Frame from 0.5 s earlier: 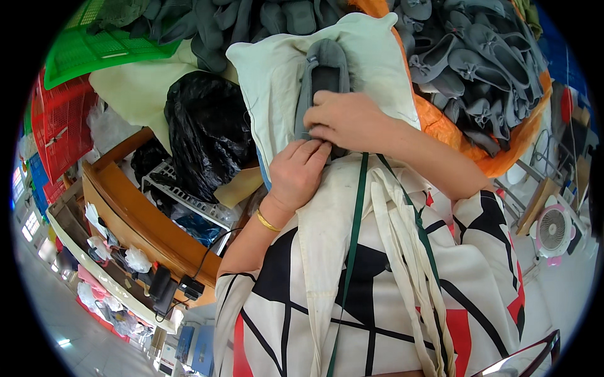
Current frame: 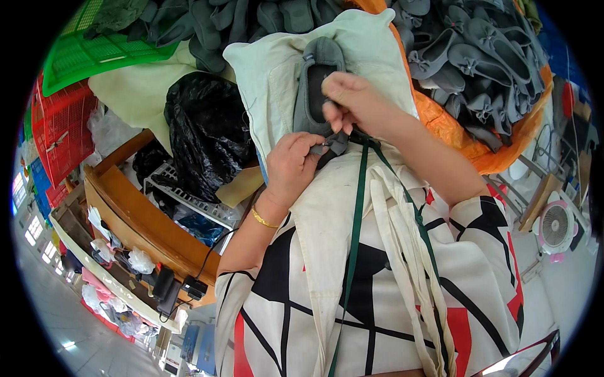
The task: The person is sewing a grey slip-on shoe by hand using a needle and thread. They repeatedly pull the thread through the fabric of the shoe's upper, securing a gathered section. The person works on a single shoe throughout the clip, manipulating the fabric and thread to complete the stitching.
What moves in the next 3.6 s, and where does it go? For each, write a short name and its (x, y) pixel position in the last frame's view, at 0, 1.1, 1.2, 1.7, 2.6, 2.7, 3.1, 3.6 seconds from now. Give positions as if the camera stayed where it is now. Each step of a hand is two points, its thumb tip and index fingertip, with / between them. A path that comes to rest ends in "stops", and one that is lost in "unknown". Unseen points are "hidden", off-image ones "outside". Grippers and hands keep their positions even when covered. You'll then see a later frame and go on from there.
sewing needle with thread: (327, 78) (328, 139) (328, 139) (325, 137) (320, 132) (312, 131) hidden hidden
right hand: (328, 82)/(326, 92) (341, 145)/(339, 142) (341, 145)/(339, 141) (341, 150)/(341, 143) (322, 126)/(326, 124) (318, 128)/(323, 124) (312, 132)/(316, 130) (296, 120)/(301, 117)

